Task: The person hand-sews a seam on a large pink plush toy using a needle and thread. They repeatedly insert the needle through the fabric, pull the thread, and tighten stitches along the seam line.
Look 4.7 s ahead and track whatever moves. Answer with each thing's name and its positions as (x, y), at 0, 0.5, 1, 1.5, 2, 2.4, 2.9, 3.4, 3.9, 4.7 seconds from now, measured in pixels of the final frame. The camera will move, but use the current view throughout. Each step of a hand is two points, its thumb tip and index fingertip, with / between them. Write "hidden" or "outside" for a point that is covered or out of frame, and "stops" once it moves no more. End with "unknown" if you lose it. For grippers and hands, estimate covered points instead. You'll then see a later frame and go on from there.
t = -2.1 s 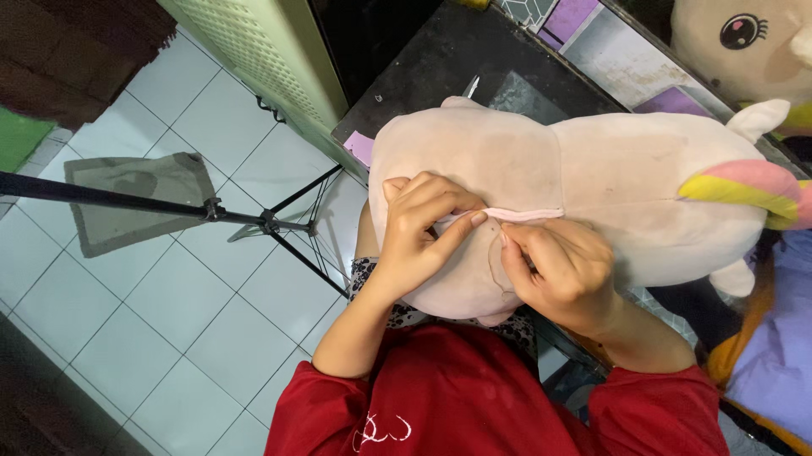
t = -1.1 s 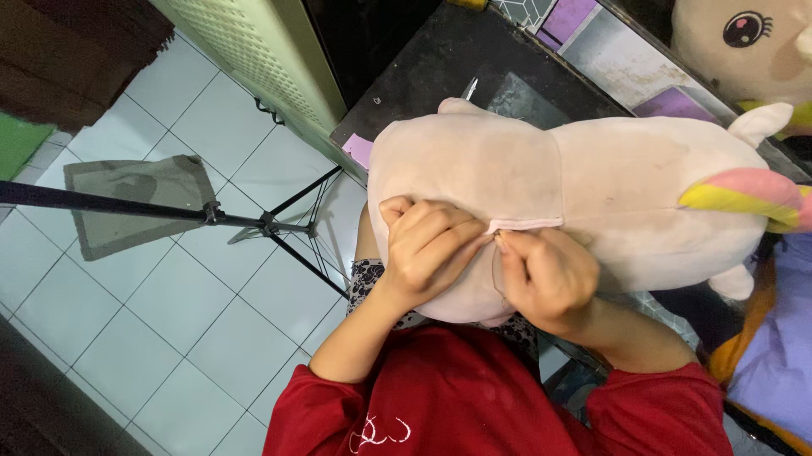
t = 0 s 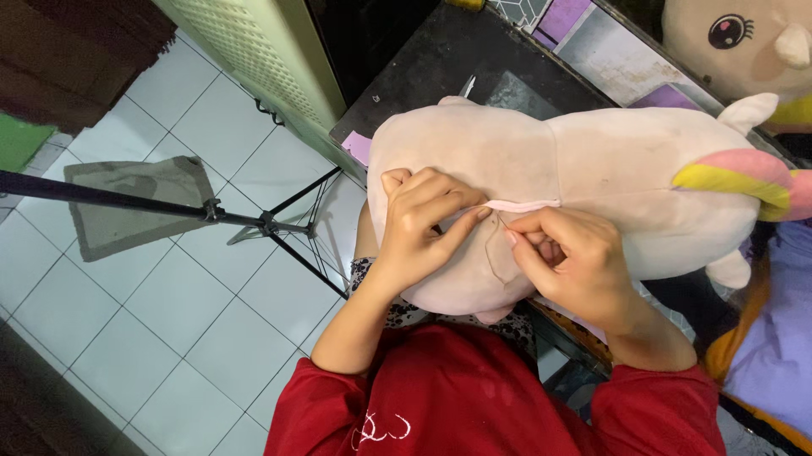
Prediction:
sewing needle with thread: (500, 220) (495, 221) (494, 224) (489, 217) (495, 211) (491, 212) (539, 94) (507, 202) (512, 182) (529, 117)
left hand: (483, 213)/(481, 202) (482, 219)/(477, 208) (480, 222)/(475, 211) (480, 229)/(479, 213) (482, 230)/(478, 215) (484, 227)/(476, 215) (481, 232)/(475, 221) (482, 229)/(475, 218) stops
right hand: (516, 235)/(519, 231) (507, 229)/(512, 226) (504, 227)/(509, 222) (494, 236)/(507, 224) (488, 241)/(509, 217) (493, 225)/(496, 212) (551, 91)/(544, 88) (523, 202)/(515, 194) (524, 194)/(507, 173) (547, 168)/(541, 125)

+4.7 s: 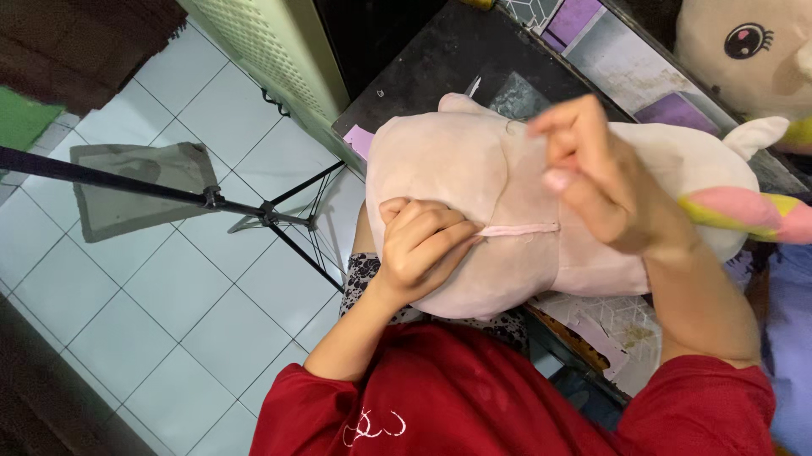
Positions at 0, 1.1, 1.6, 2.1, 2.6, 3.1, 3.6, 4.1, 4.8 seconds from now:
sewing needle with thread: (530, 129) (484, 227) (484, 225) (483, 222) (486, 204) (482, 206) (478, 240) (473, 235) (518, 255)
left hand: (478, 237)/(472, 225) (466, 236)/(468, 231) (469, 238)/(473, 224) (473, 236)/(471, 221) (471, 233)/(467, 221) (472, 234)/(467, 222) (469, 229)/(465, 217) (468, 230)/(467, 219) (471, 221)/(468, 210)
right hand: (545, 182)/(542, 138) (509, 222)/(493, 213) (516, 223)/(488, 212) (506, 211)/(485, 210) (492, 218)/(480, 189) (504, 193)/(488, 170) (503, 212)/(482, 205) (474, 269)/(477, 244) (532, 263)/(533, 257)

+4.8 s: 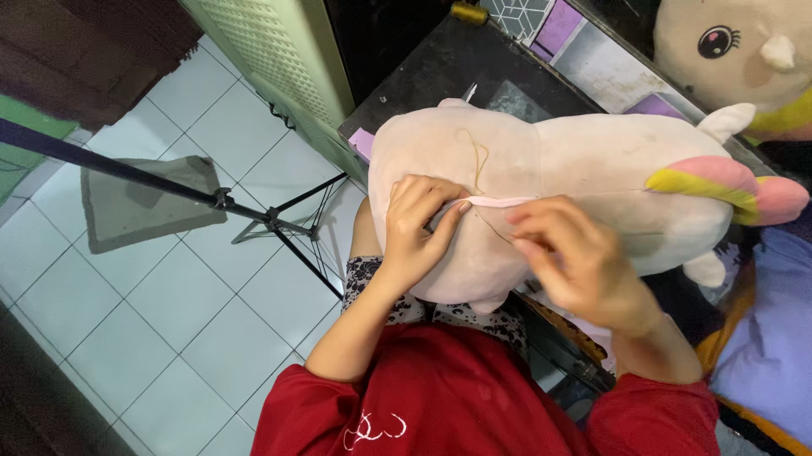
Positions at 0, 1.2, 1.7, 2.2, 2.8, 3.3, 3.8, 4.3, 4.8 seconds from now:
sewing needle with thread: (510, 237) (601, 260) (585, 226) (504, 245) (505, 257) (630, 226) (477, 216) (486, 216) (491, 182)
right hand: (523, 245)/(524, 238) (628, 268)/(617, 263) (610, 239)/(610, 227) (516, 245)/(515, 236) (521, 261)/(520, 253) (664, 273)/(665, 261) (492, 223)/(488, 213) (499, 222)/(497, 217) (491, 200)/(486, 190)

